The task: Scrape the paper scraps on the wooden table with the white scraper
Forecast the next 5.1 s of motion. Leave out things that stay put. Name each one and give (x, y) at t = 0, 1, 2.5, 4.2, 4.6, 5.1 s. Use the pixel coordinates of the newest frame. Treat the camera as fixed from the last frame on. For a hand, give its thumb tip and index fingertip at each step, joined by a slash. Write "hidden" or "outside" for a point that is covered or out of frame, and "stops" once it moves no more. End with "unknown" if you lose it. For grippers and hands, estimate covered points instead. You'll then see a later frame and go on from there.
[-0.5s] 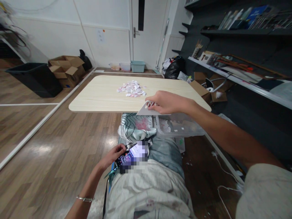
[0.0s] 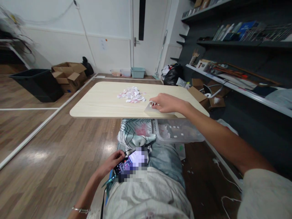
white slotted scraper: (151, 108) (152, 99) (158, 105) (178, 106) (174, 104) (172, 101)
left hand: (126, 153)/(123, 158) (105, 100)/(100, 102) (113, 105)/(103, 115) (131, 154)/(124, 157) (130, 157)/(123, 158) (110, 118)/(107, 125)
right hand: (154, 106)/(153, 107) (155, 98)/(155, 99) (166, 105)/(163, 109) (176, 109)/(178, 108) (173, 107)/(176, 107) (170, 105)/(174, 104)

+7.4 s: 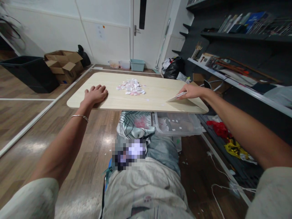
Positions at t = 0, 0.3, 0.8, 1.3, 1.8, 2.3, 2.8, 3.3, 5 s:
white slotted scraper: (177, 97) (171, 95) (175, 106) (174, 104) (173, 101) (173, 99) (173, 99) (176, 103) (189, 99)
left hand: (106, 90)/(107, 89) (106, 90)/(107, 89) (107, 91)/(108, 88) (106, 90)/(106, 90) (106, 89)/(106, 89) (106, 89)/(105, 89) (107, 97)/(106, 94) (117, 154)/(116, 153) (119, 152)/(115, 157)
right hand: (173, 101)/(177, 100) (167, 99)/(172, 98) (172, 109)/(170, 107) (172, 109)/(169, 106) (167, 107)/(171, 103) (168, 105)/(171, 100) (169, 106)/(172, 101) (171, 108)/(172, 103) (183, 98)/(183, 96)

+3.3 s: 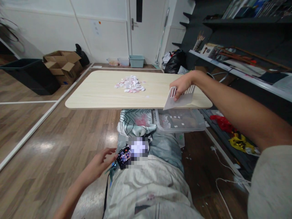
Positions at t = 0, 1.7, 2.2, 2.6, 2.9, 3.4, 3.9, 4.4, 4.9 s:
white slotted scraper: (178, 99) (191, 93) (191, 92) (191, 93) (191, 92) (175, 93) (160, 89) (158, 92) (159, 94)
left hand: (119, 152)/(119, 151) (122, 150)/(118, 155) (112, 136)/(109, 139) (104, 93)/(99, 95) (105, 86)/(104, 87) (104, 84)/(105, 84) (106, 82)/(103, 85) (104, 86)/(101, 83) (104, 88)/(101, 84)
right hand: (173, 104)/(173, 98) (185, 92)/(185, 90) (185, 92)/(184, 91) (186, 92)/(183, 91) (186, 92)/(185, 93) (169, 97)/(171, 93) (157, 92)/(157, 91) (159, 94)/(160, 92) unknown

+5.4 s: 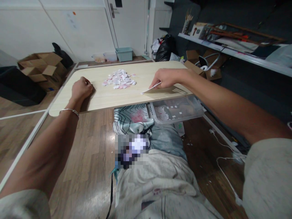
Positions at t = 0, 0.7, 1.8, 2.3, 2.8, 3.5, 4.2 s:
white slotted scraper: (152, 88) (164, 91) (176, 90) (176, 89) (154, 77) (142, 76) (141, 77)
small white paper scrap: (142, 94) (153, 96) (163, 97) hidden hidden hidden hidden
right hand: (153, 87)/(148, 85) (172, 91)/(158, 92) (179, 93)/(171, 93) (176, 93)/(170, 91) (157, 80)/(158, 80) (146, 78)/(149, 77) (146, 81)/(149, 77)

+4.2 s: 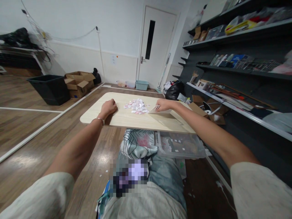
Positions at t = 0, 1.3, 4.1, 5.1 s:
white slotted scraper: (154, 109) (163, 118) (188, 127) (167, 128)
right hand: (158, 113)/(161, 111) (165, 121)/(169, 120) (179, 126)/(180, 121) (162, 129)/(168, 126)

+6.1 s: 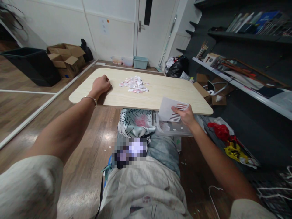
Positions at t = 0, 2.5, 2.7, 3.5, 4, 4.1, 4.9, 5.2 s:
white slotted scraper: (172, 111) (172, 112) (181, 101) (153, 86) (161, 95) (165, 95) (171, 97) (173, 98)
small clump of paper scraps: hidden hidden hidden (145, 89) (149, 96) (152, 99) (158, 100) (161, 101)
right hand: (168, 107)/(173, 107) (168, 110)/(177, 111) (179, 99)/(181, 97) (157, 88)/(159, 88) (166, 97)/(170, 99) (168, 95)/(171, 98) (173, 99)/(179, 100) (175, 99)/(181, 100)

